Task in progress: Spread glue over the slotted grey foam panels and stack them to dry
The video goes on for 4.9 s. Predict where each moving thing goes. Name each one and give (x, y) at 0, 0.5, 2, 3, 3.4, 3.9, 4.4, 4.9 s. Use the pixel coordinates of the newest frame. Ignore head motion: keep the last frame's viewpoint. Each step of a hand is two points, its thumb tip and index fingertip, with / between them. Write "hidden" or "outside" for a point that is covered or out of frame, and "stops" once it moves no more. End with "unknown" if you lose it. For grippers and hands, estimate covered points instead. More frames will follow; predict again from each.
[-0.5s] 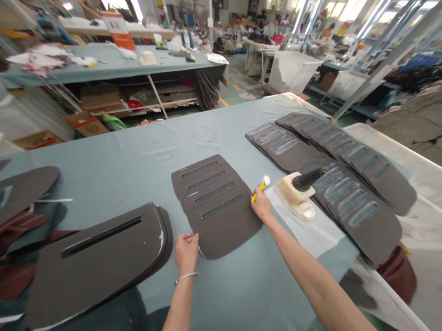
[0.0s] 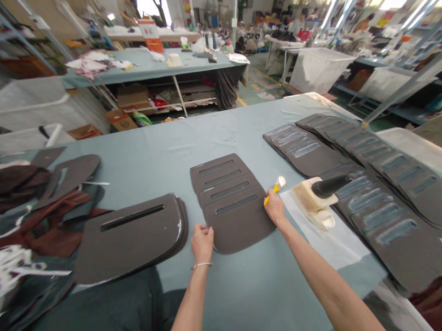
yellow-handled glue brush: (274, 191) (272, 189) (227, 253) (284, 208) (198, 225) (46, 236) (158, 200) (71, 303)
slotted grey foam panel: (241, 221) (243, 219) (238, 205) stops
dark green fabric piece: hidden hidden (189, 288) (251, 241) (253, 237) stops
left hand: (211, 228)/(206, 227) (208, 229)/(202, 228) (154, 298)/(150, 296) (219, 254)/(218, 245) (130, 276)/(127, 264) (103, 286)/(112, 268) (101, 285)/(109, 267) (60, 281)/(81, 263)
right hand: (268, 199)/(268, 196) (268, 199)/(266, 195) (221, 270)/(221, 270) (275, 215)/(276, 210) (189, 228)/(193, 218) (31, 247)/(39, 245) (152, 198)/(160, 201) (66, 301)/(74, 303)

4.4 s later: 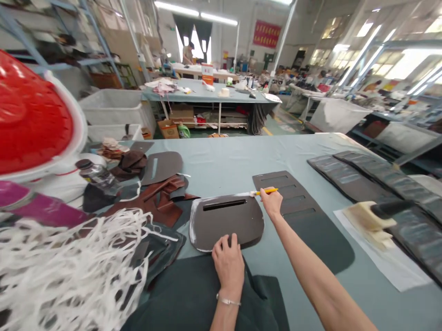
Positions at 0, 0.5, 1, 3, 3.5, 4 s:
yellow-handled glue brush: (264, 192) (242, 248) (273, 229) (271, 218) (313, 221) (377, 237)
slotted grey foam panel: (227, 222) (227, 222) (227, 222) (232, 220) (271, 245) (320, 250)
left hand: (237, 246)/(237, 234) (216, 235)/(218, 227) (217, 239)/(217, 229) (252, 213)/(249, 212) (295, 234)/(293, 222) (314, 249)/(305, 250)
right hand: (263, 190)/(262, 194) (241, 244)/(240, 249) (268, 226)/(266, 228) (266, 219)/(260, 218) (312, 220)/(307, 221) (363, 238)/(363, 239)

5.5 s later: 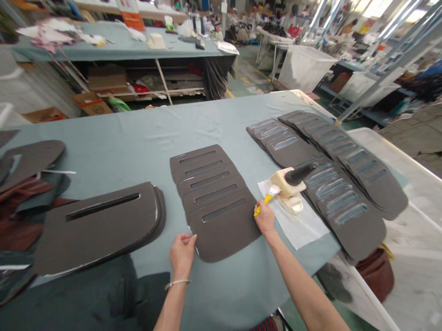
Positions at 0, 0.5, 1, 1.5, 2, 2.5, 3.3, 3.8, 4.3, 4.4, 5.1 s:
yellow-handled glue brush: (265, 200) (264, 200) (263, 199) (262, 199) (266, 205) (160, 287) (263, 211) (267, 209) (258, 209) (241, 212) outside
slotted grey foam panel: (227, 227) (226, 226) (228, 225) (228, 226) (229, 222) (222, 208) stops
dark green fabric piece: hidden hidden hidden hidden (143, 319) outside (231, 240) (234, 245) (236, 245) (224, 246) (224, 246)
left hand: (194, 235)/(189, 238) (194, 236)/(190, 238) (191, 235)/(189, 236) (192, 235)/(189, 236) outside/(92, 327) (110, 321)/(115, 308) (215, 269)/(214, 252) (218, 272)/(216, 255) (199, 268)/(198, 252) (174, 265)/(173, 250) (67, 278)/(70, 261)
right hand: (257, 206)/(258, 206) (257, 206)/(257, 206) (255, 206)/(256, 206) (255, 206)/(256, 206) (253, 213)/(254, 211) outside/(152, 309) (259, 223)/(256, 221) (259, 217)/(258, 217) (246, 218)/(250, 209) (233, 219)/(236, 207) outside

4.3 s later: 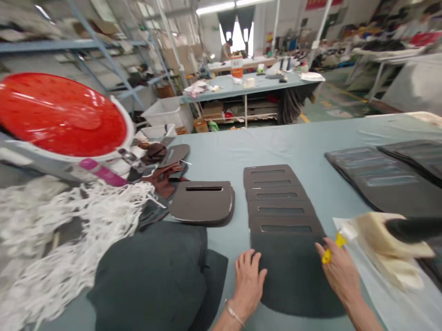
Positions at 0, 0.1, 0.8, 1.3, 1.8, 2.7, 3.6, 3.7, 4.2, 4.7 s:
yellow-handled glue brush: (336, 245) (313, 237) (167, 185) (222, 181) (208, 219) (167, 199) (171, 189) (180, 191) (185, 185) (183, 182)
dark green fabric piece: (297, 273) (288, 269) stops
left hand: (259, 269)/(260, 255) (242, 253)/(242, 240) (184, 224)/(187, 215) (183, 222)/(187, 213) (180, 220)/(185, 213) (178, 218)/(182, 212) (183, 221)/(186, 213) stops
right hand: (317, 247)/(323, 241) (304, 240)/(307, 230) (164, 186)/(166, 186) (217, 177)/(222, 180) (204, 215)/(206, 221) (165, 200)/(167, 200) (173, 187)/(175, 188) (181, 188)/(183, 191) (186, 185)/(186, 186) (185, 180)/(185, 181)

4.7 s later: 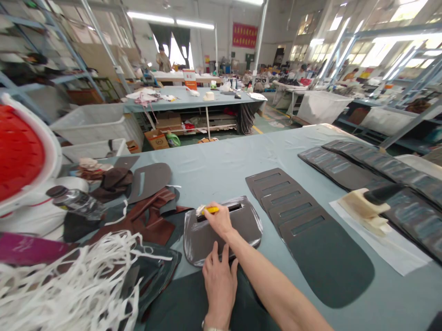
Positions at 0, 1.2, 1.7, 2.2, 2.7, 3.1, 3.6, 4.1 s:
yellow-handled glue brush: (209, 211) (270, 218) (343, 245) (380, 240) (365, 232) stops
slotted grey foam panel: (222, 230) (242, 226) (301, 276) (350, 274) (347, 267) stops
left hand: (231, 260)/(227, 246) (255, 224)/(252, 216) (280, 272)/(269, 254) (323, 277)/(304, 272) (320, 272)/(306, 269) (316, 272)/(305, 271) stops
right hand: (213, 208)/(211, 209) (264, 219)/(261, 221) (328, 244)/(330, 244) (372, 245)/(367, 243) (362, 240)/(358, 237) stops

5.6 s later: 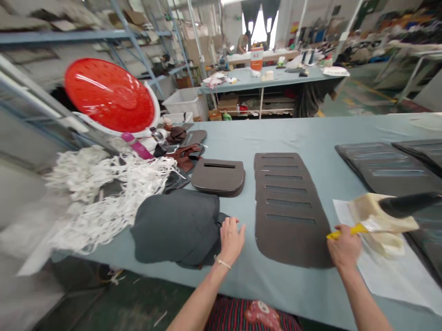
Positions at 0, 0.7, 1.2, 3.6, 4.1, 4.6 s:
yellow-handled glue brush: (352, 230) (221, 221) (248, 221) outside (441, 275) (366, 237)
slotted grey foam panel: (293, 236) (295, 227) stops
dark green fabric piece: (218, 239) (208, 238) (210, 231) (298, 254) stops
left hand: (241, 227)/(238, 223) (201, 216)/(205, 215) (194, 214)/(186, 209) unknown
right hand: (336, 235)/(337, 228) (213, 234)/(214, 231) (245, 238)/(242, 228) outside (441, 271)/(429, 269) (351, 230)/(354, 231)

